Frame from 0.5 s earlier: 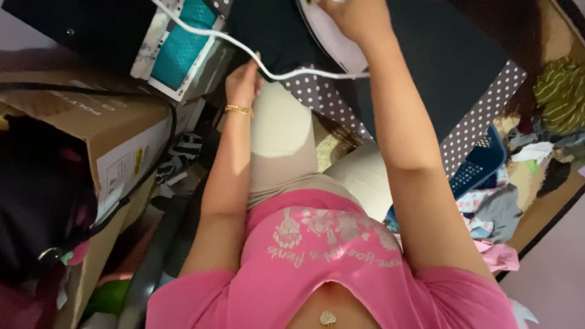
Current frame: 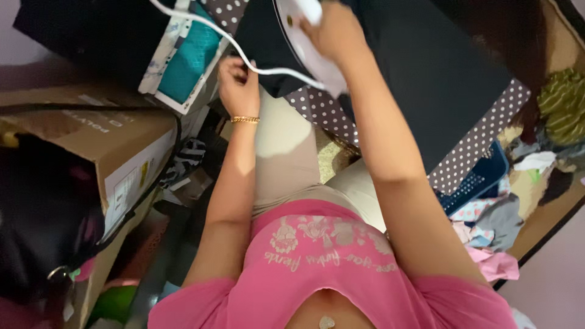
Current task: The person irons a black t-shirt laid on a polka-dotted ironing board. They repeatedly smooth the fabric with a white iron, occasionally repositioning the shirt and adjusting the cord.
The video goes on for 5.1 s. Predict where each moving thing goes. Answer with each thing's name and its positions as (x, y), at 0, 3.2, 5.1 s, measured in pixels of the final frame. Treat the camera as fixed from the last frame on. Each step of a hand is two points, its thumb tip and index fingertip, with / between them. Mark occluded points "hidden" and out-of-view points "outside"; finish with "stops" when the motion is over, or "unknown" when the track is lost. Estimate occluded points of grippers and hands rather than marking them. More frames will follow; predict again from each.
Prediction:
white clothes iron: (309, 38) (289, 49) (340, 63)
black t-shirt: (398, 73) (384, 70) (396, 75)
left hand: (254, 63)/(244, 64) (228, 72)/(231, 79) (283, 25)/(279, 7)
right hand: (300, 21)/(318, 14) (277, 44)/(295, 33) (333, 45)/(353, 51)

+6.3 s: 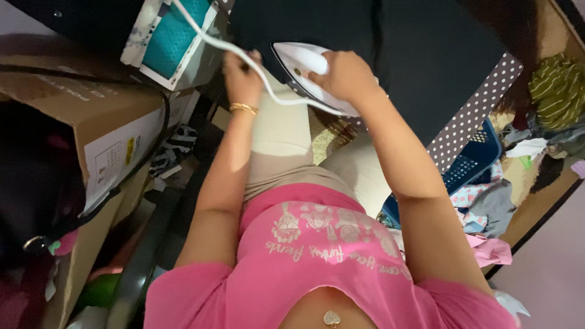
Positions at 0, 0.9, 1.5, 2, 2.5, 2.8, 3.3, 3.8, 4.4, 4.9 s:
white clothes iron: (318, 77) (280, 49) (323, 49) (320, 13) (314, 11) (313, 29) (289, 27) (281, 44) (326, 29) (320, 28)
black t-shirt: (384, 59) (380, 61) (394, 50) (394, 50) (390, 50) (387, 54) (384, 55) (393, 48) stops
left hand: (259, 54)/(244, 53) (218, 18)/(222, 24) (290, 24)/outside (290, 34)/(267, 2) (252, 35)/(252, 41) (246, 35)/(243, 44) (238, 46)/(230, 31) (225, 41)/(223, 29) (282, 30)/outside (276, 40)/(257, 16)
right hand: (309, 77)/(321, 65) (262, 43)/(281, 31) (318, 34)/(339, 38) outside outside (301, 8)/(323, 12) (274, 9)/(297, 9) (260, 36)/(279, 27) (321, 13)/(341, 12) (313, 10)/(332, 10)

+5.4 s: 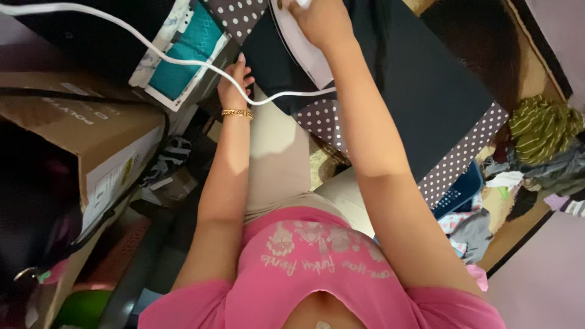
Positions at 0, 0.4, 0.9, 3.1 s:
white clothes iron: (299, 59) (278, 56) (289, 77) (314, 48)
black t-shirt: (379, 84) (377, 80) (377, 78) (396, 88)
left hand: (240, 57)/(243, 65) (234, 54)/(237, 60) (229, 58)/(227, 65) (285, 82)/(257, 47)

